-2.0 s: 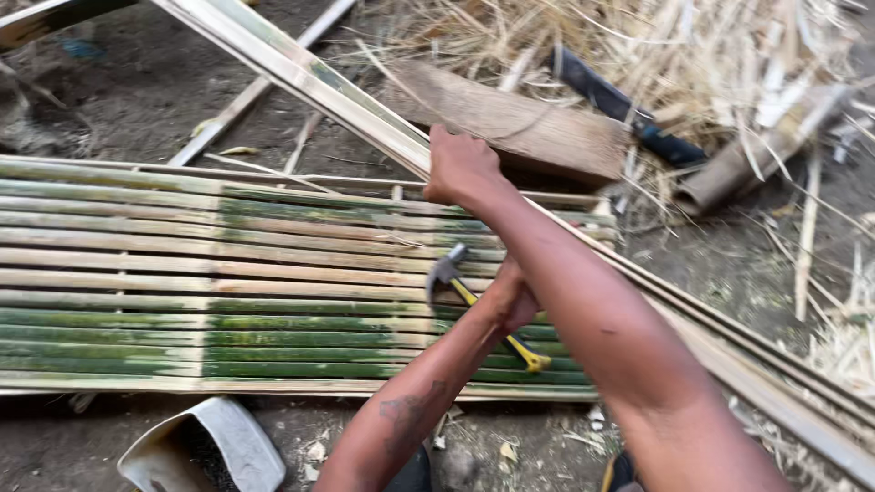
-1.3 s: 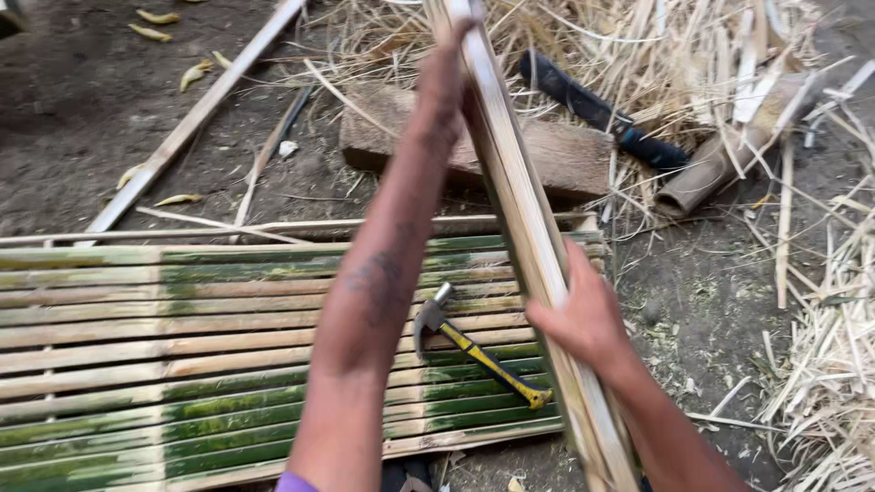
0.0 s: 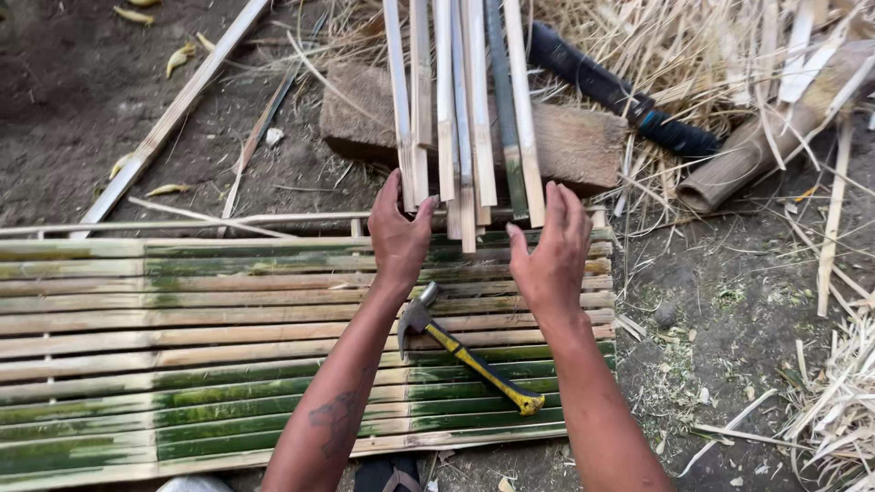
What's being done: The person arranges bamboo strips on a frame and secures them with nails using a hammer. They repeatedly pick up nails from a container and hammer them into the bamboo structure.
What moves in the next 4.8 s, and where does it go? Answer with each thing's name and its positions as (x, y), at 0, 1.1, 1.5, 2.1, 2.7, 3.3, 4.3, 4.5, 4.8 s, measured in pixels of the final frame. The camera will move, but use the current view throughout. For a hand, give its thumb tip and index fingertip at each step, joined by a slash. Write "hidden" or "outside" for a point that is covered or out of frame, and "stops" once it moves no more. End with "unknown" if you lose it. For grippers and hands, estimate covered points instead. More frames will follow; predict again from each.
bundle of bamboo strips: (462, 109) (467, 115) (471, 124) (465, 132) (464, 117) (462, 127) (488, 132) stops
left hand: (433, 197)/(399, 169) (446, 206)/(434, 188) (471, 232)/(452, 208) (421, 207)/(377, 171) (489, 194)/(485, 170) (447, 193)/(383, 161) (488, 193)/(490, 169) (488, 204)/(501, 184) (492, 209)/(500, 177)
right hand: (517, 229)/(548, 187) (478, 246)/(486, 243) (493, 238)/(480, 248) (536, 231)/(541, 232) (514, 223)/(525, 197) (523, 223)/(532, 211) (515, 310)/(505, 288) (505, 323)/(496, 299) (519, 313)/(510, 290)

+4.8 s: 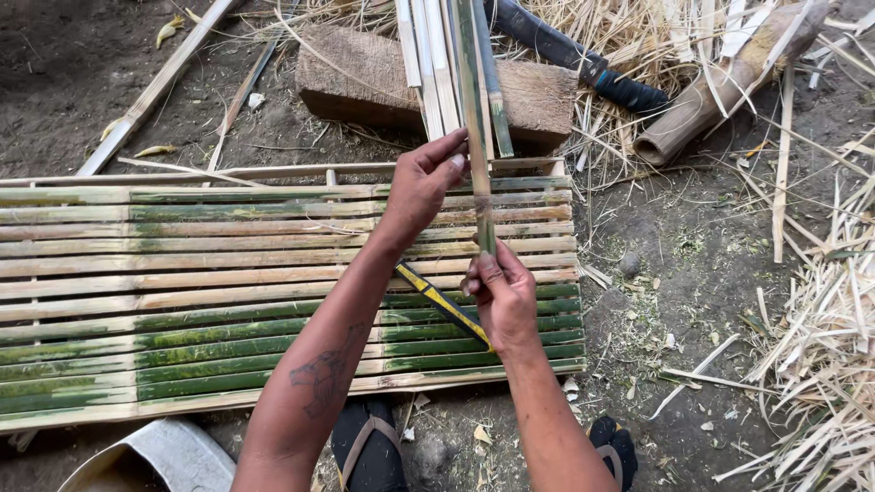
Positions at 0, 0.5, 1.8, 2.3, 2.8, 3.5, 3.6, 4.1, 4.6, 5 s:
tan bamboo strip with green tip: (474, 130) (521, 84) (522, 97) (533, 89) stops
left hand: (459, 159)/(466, 131) (465, 161)/(427, 133) (440, 161)/(443, 156) (414, 170)/(421, 173) (420, 164)/(410, 142) (404, 125)/(396, 132) (404, 102)/(394, 95) (401, 76)/(394, 84) (388, 114)/(391, 132) (399, 139)/(388, 141)
right hand: (487, 256)/(479, 237) (524, 169)/(521, 158) (477, 188)/(499, 179) (499, 188)/(524, 167) (478, 145)/(472, 164) (443, 180)/(455, 183) (456, 177)/(459, 179) (467, 180)/(463, 179) (460, 160)/(448, 171) (465, 165)/(465, 171)

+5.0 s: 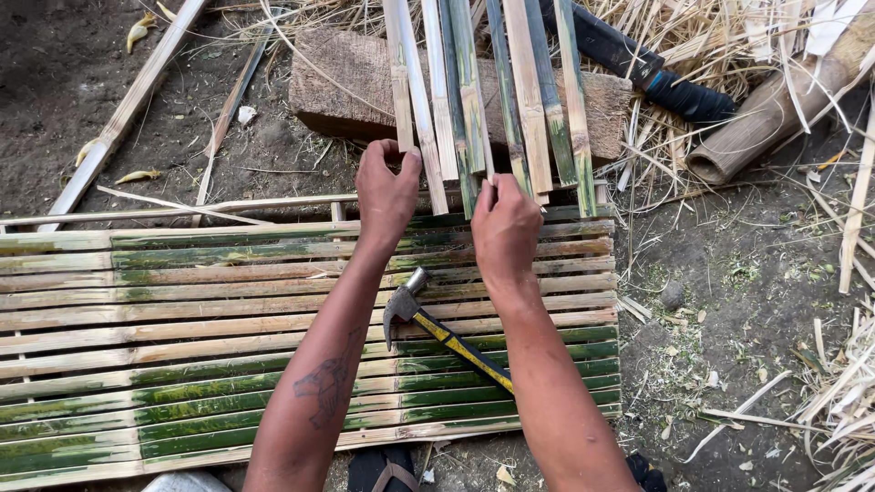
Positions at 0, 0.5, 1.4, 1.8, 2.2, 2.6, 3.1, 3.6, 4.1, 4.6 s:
bundle of bamboo strips: (485, 96) (485, 92) (489, 100) (495, 102) (494, 105) (507, 122) stops
long green bamboo strip: hidden hidden hidden hidden (522, 117) (517, 171) (510, 327) (375, 277) (174, 302) (204, 243)
left hand: (413, 151)/(400, 151) (493, 174)/(466, 147) (483, 172)/(470, 151) (482, 173)/(469, 148) (462, 189)/(400, 145) (479, 167)/(448, 139) (488, 220)/(522, 228) (403, 186)/(426, 182) (288, 203)/(309, 194) (283, 179)/(295, 189)
right hand: (489, 182)/(488, 187) (509, 203)/(521, 195) (537, 195)/(561, 174) (534, 201)/(545, 192) (511, 195)/(532, 180) (508, 263)/(518, 254) (514, 365)/(509, 357) (582, 482)/(565, 446) (597, 230)/(601, 218) (601, 175)/(608, 168)

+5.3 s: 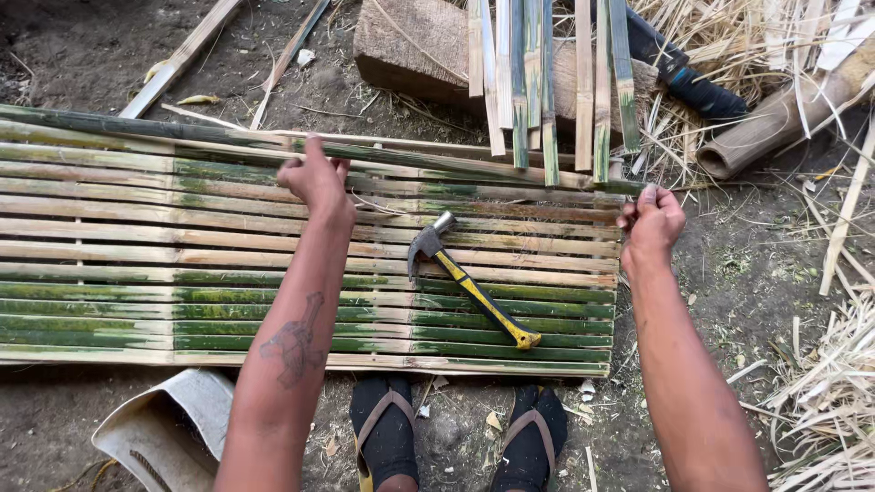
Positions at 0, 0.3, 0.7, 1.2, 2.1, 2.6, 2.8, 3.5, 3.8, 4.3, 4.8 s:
yellow and black claw hammer: (468, 283) (468, 283) (468, 283) (468, 283) (293, 393) (561, 267) (658, 200) (656, 154) (650, 165) (647, 180) (655, 177)
long green bamboo strip: (314, 148) (305, 165) (340, 166) (316, 155) (228, 241) (228, 241) (228, 241) (417, 107) (414, 117) (416, 141) (414, 139)
left hand: (314, 135)/(307, 147) (292, 137)/(302, 136) (318, 132)/(322, 143) (329, 145)/(322, 171) (235, 363)/(233, 367) (442, 264)/(432, 261) (569, 235)/(577, 210) (363, 106)/(350, 121) (360, 118)/(350, 127) (367, 135)/(363, 141) (347, 107)/(337, 126)
right hand: (645, 176)/(639, 181) (624, 210)/(624, 207) (620, 164)/(633, 143) (605, 177)/(645, 152) (351, 388)/(359, 374) (536, 265)/(548, 274) (627, 176)/(635, 166) (625, 145)/(630, 139) (616, 151)/(619, 142) (605, 182)/(615, 184) (611, 179)/(617, 179)

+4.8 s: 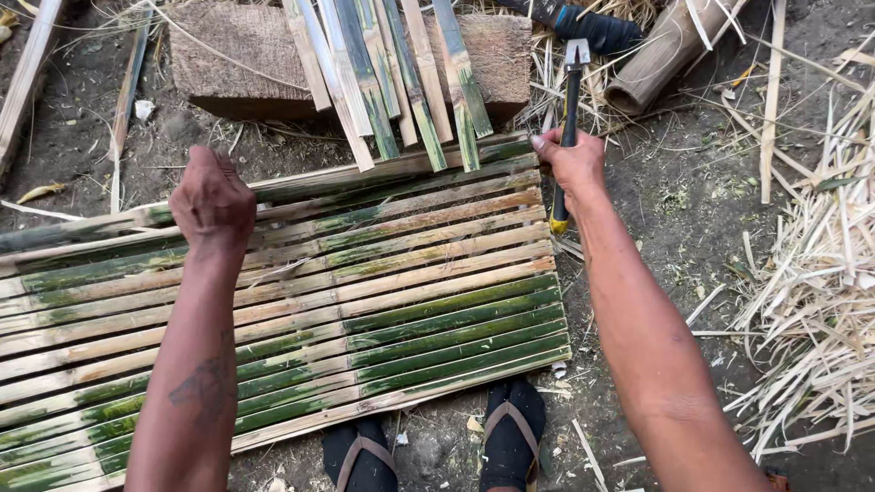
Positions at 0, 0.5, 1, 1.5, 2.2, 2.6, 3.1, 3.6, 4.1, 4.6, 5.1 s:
yellow and black claw hammer: (569, 130) (566, 128) (550, 128) (562, 153) (549, 197) (575, 197) (549, 189) (567, 226) (404, 337) (288, 404) (323, 375)
long green bamboo strip: (267, 193) (254, 203) (305, 209) (374, 191) (342, 194) (336, 197) (323, 199) (315, 200) (114, 306) stops
left hand: (222, 145)/(221, 169) (231, 146)/(227, 166) (498, 233)/(504, 231) (498, 136)/(496, 126) (505, 144)/(502, 145) (498, 150)/(498, 144) (485, 145)/(494, 133) (494, 147)/(501, 124) (266, 342)/(271, 332) (247, 431)/(250, 422) (226, 440)/(227, 441)
right hand: (529, 138)/(536, 137) (532, 141)/(538, 138) (518, 130)/(528, 133) (548, 150)/(559, 137) (557, 232)/(555, 236) (580, 237)/(575, 245) (559, 222)/(555, 235) (565, 256)/(563, 263) (439, 371)/(453, 356) (321, 435)/(345, 414) (342, 405)/(365, 412)

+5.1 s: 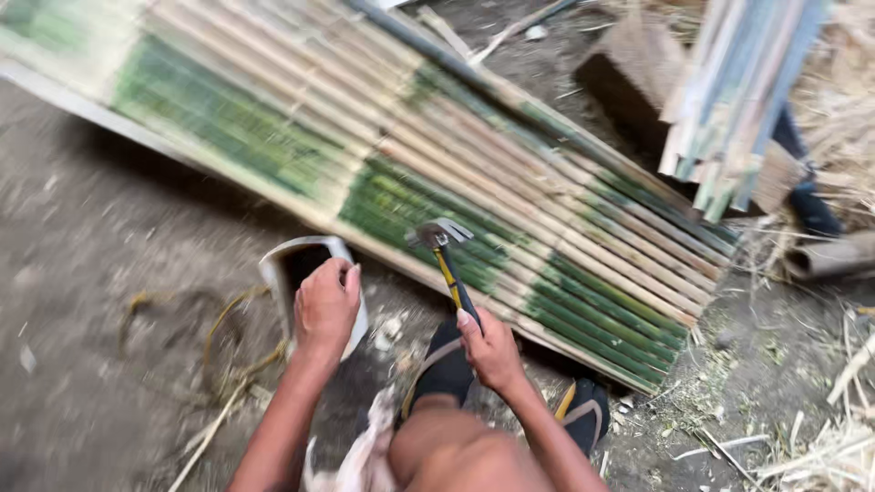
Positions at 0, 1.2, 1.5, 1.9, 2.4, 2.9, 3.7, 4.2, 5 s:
yellow and black claw hammer: (454, 283) (577, 214) (565, 211) (558, 235) (573, 214) (582, 203) (573, 198) (570, 255) (505, 309)
long green bamboo strip: (533, 116) (504, 95) (488, 94) (483, 92) (478, 93) (474, 96) (471, 96) (480, 96) (480, 96)
left hand: (366, 268)/(359, 269) (543, 158)/(544, 157) (543, 155)/(547, 155) (530, 144)/(541, 135) (530, 144)/(538, 139) (528, 144)/(539, 141) (533, 141)/(544, 136) (536, 151)/(546, 125) (396, 265)/(355, 234)
right hand: (463, 312)/(465, 332) (568, 244)/(561, 256) (556, 237)/(555, 249) (548, 254)/(540, 266) (564, 230)/(545, 244) (579, 223)/(583, 234) (565, 226)/(563, 241) (564, 269)/(563, 282) (509, 343)/(522, 327)

